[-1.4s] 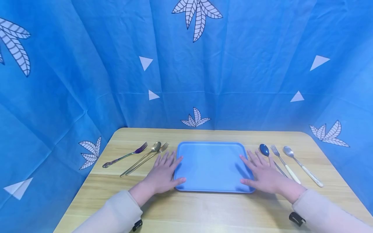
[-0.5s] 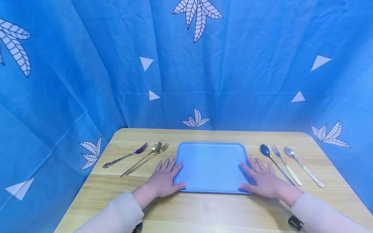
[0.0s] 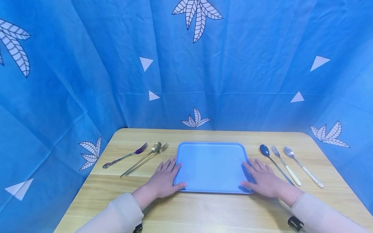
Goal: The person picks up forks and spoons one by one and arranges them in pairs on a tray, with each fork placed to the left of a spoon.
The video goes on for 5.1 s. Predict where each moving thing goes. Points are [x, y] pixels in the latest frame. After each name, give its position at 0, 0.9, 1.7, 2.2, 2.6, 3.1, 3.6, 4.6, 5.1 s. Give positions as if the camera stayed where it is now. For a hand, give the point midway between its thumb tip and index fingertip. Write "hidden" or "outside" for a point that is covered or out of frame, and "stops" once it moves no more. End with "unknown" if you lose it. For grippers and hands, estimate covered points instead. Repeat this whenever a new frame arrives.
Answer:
left hand: [181, 174] [177, 169] [175, 170] [174, 171] [174, 171] [173, 168] [164, 161] [151, 158] [149, 161]
right hand: [241, 172] [243, 172] [248, 172] stops

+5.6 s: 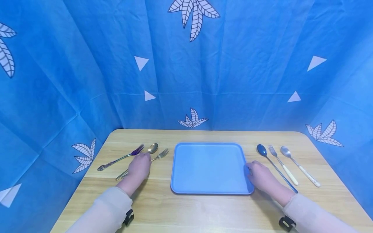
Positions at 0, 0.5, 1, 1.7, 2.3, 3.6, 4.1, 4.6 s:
gold fork: [148, 162] [149, 164] [152, 166] [155, 167] [159, 167] [173, 168] [176, 168] [178, 167]
left hand: [147, 163] [148, 164] [149, 167] [153, 166] [156, 165] [170, 164] [174, 164] [175, 162]

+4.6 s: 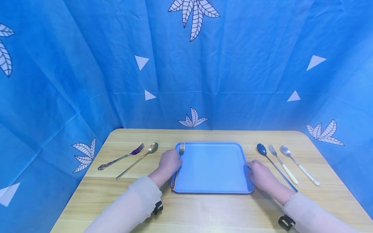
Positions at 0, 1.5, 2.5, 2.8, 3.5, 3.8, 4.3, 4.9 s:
left hand: [176, 162] [178, 159] [179, 162] [179, 162] [175, 163] [169, 160] [157, 156] [146, 155]

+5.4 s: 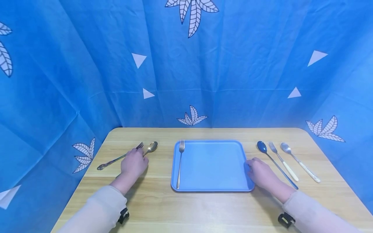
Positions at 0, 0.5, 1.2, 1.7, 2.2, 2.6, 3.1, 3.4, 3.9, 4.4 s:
gold spoon: [138, 159] [138, 159] [138, 159] [139, 161] [141, 163] [143, 165] [147, 165] [149, 165] [153, 166] [159, 165]
left hand: [141, 157] [139, 158] [137, 157] [138, 158] [140, 161] [143, 162] [147, 163] [149, 163] [152, 163] [158, 161]

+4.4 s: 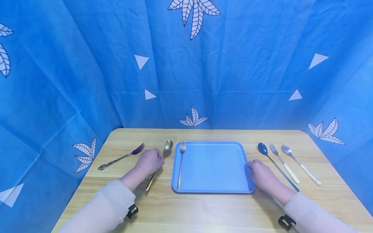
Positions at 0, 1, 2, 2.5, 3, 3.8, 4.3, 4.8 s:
gold spoon: [160, 165] [173, 166] [181, 166] [184, 166] [185, 165] [187, 166] stops
left hand: [159, 161] [173, 162] [181, 164] [182, 163] [184, 162] stops

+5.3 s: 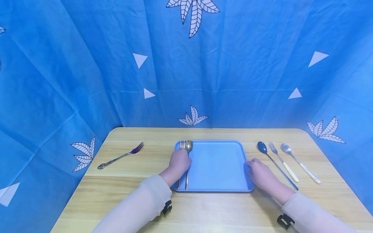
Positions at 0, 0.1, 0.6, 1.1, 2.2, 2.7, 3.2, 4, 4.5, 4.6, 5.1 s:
left hand: [186, 162] [186, 162] [186, 161] [186, 162] [170, 157] [160, 155] [147, 154] [132, 152] [126, 153] [125, 153] [123, 155]

